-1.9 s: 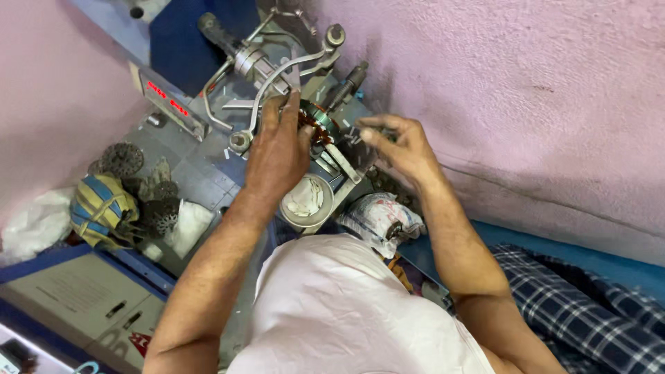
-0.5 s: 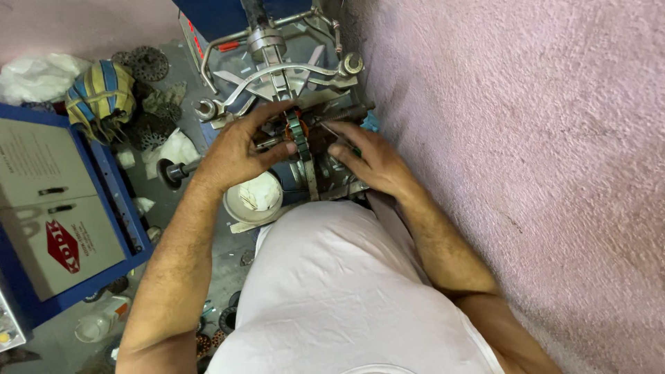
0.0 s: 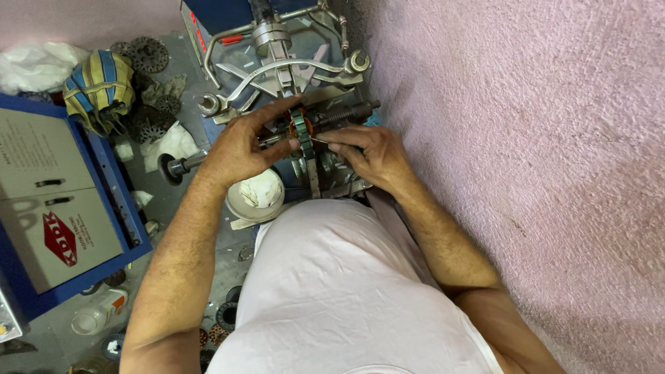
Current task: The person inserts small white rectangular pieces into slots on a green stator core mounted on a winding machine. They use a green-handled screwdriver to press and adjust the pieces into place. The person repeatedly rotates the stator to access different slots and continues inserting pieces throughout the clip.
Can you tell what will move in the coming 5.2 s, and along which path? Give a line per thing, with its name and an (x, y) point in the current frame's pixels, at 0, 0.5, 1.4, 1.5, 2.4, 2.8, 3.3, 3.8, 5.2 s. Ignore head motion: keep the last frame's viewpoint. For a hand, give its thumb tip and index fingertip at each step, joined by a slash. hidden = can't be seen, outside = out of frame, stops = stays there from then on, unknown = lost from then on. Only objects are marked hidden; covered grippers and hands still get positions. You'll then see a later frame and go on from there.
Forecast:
green-handled screwdriver: (339, 145) (327, 138) (319, 135) (321, 134) (319, 132) (328, 137) (339, 143) (350, 149) (336, 169)
right hand: (333, 147)/(323, 136) (329, 139)/(321, 128) (318, 137)/(317, 123) (322, 137)/(323, 124) (316, 133)/(320, 123) (314, 138)/(318, 130) (317, 140)/(325, 132) (354, 159)/(351, 141) (314, 150)/(319, 149)

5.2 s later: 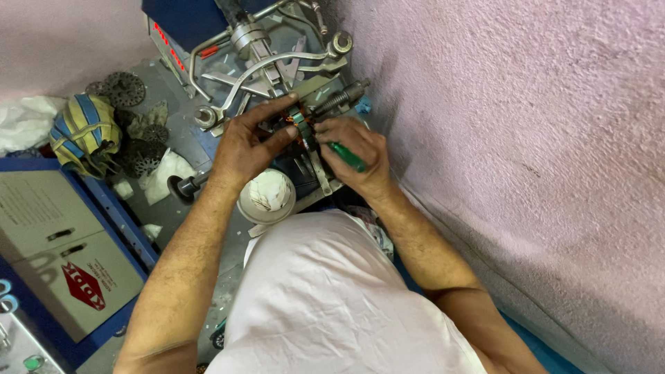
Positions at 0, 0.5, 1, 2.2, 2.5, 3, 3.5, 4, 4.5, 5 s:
green stator core with copper windings: (301, 126) (300, 129) (301, 127) (305, 126) (292, 115) stops
green-handled screwdriver: (341, 152) (346, 140) (360, 112) (357, 107) (349, 133) (327, 140) stops
left hand: (296, 135)/(293, 100) (297, 137)/(293, 100) (293, 135)/(289, 100) (299, 134)/(296, 96) (280, 160)/(265, 146) (292, 187)/(293, 181) (289, 183)/(293, 173) (294, 188)/(303, 178) (292, 180)/(290, 173) (290, 184)/(288, 172)
right hand: (316, 139)/(320, 136) (319, 133)/(323, 128) (323, 124)/(333, 116) (322, 123)/(330, 118) (355, 157)/(348, 141) (339, 156)/(347, 133) (346, 152)/(347, 129) (347, 157)/(350, 135) (313, 188)/(306, 164) (301, 182)/(298, 163)

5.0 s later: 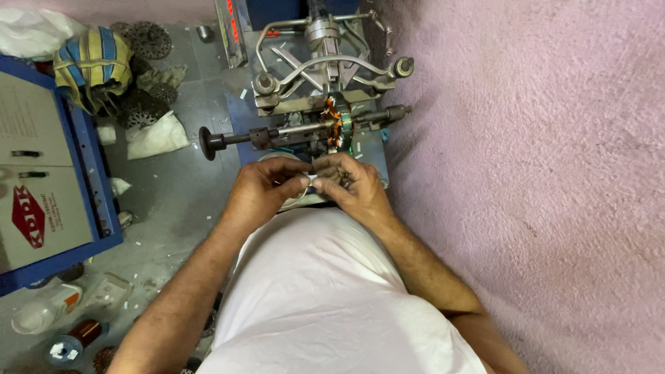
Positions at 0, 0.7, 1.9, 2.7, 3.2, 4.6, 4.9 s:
small white insulation piece: (312, 181) (357, 157) (349, 124) stops
left hand: (307, 181)/(308, 170) (350, 166)/(349, 153) (339, 131)/(342, 97) (337, 133)/(341, 98) stops
right hand: (317, 184)/(318, 165) (361, 164)/(362, 151) (354, 131)/(358, 122) (353, 133)/(351, 120) (351, 133)/(352, 123) stops

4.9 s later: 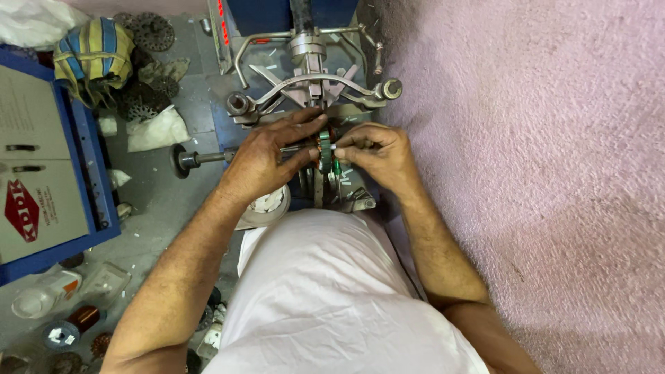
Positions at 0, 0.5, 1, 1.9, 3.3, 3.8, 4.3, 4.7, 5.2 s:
green-handled screwdriver: (338, 170) (338, 170) (338, 170) (338, 170) (368, 180) (355, 163) (353, 152) (355, 147) (360, 145)
left hand: (319, 157)/(326, 119) (318, 157)/(325, 121) (315, 152)/(322, 118) (315, 160)/(323, 120) (322, 166)/(329, 105) (321, 165)/(331, 107) (314, 163)/(326, 110) (312, 165)/(323, 109) (311, 164)/(325, 105)
right hand: (339, 151)/(338, 145) (334, 152)/(336, 142) (333, 143)/(335, 140) (342, 173)/(353, 169) (359, 180)/(356, 163) (370, 170)/(348, 157) (371, 158)/(345, 151) (341, 157)/(345, 146) (341, 156)/(357, 152)

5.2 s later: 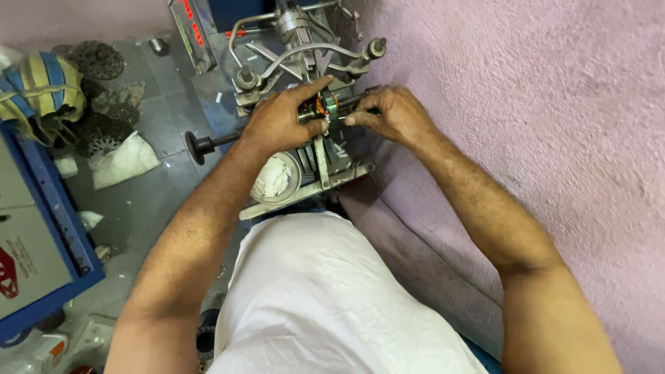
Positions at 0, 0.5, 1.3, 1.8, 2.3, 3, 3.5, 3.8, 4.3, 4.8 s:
green-handled screwdriver: (359, 113) (359, 112) (375, 105) (402, 106) (416, 68) (400, 64) (407, 58) (403, 45) (411, 53) (371, 135)
left hand: (327, 131)/(330, 75) (324, 131)/(329, 77) (331, 132)/(320, 71) (343, 138)/(323, 116) (342, 141)/(321, 118) (345, 142)/(319, 124) (346, 139)/(322, 121) (346, 140)/(321, 124) (349, 137)/(324, 123) (297, 187)/(287, 185)
right hand: (347, 124)/(358, 120) (347, 123)/(360, 123) (363, 116)/(360, 110) (394, 125)/(378, 106) (368, 101)/(366, 94) (352, 105)/(358, 92) (353, 96)/(358, 85) (355, 89)/(354, 75) (351, 96)/(360, 77) (354, 177)/(347, 161)

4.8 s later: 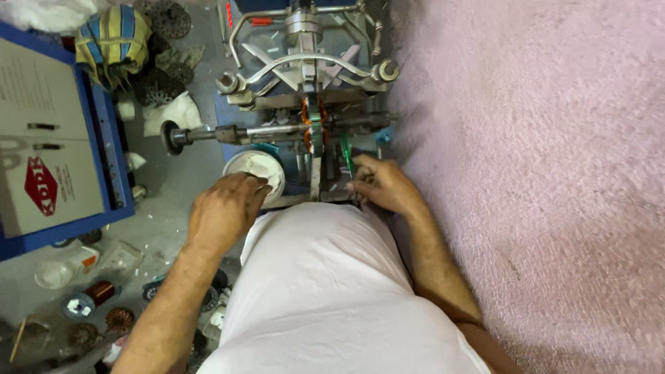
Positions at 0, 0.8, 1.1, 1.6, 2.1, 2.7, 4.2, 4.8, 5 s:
green-handled screwdriver: (348, 158) (336, 147) stops
small white insulation piece: hidden hidden hidden hidden hidden (272, 168) (323, 173) (335, 169) (336, 164)
left hand: (269, 188)/(260, 182) (271, 180)/(277, 171) (280, 183)/(281, 174) (272, 176)/(278, 168) (270, 177)/(261, 165) (275, 170)/(275, 160) (312, 180)/(315, 163) (330, 175)/(328, 164) (328, 169)/(327, 159)
right hand: (349, 185)/(348, 165) (338, 168)/(349, 147) (339, 167)/(351, 146) (339, 168)/(349, 147) (339, 171)/(348, 152) (301, 177)/(312, 132) (324, 181)/(325, 163) (341, 173)/(338, 159) (343, 168)/(344, 156)

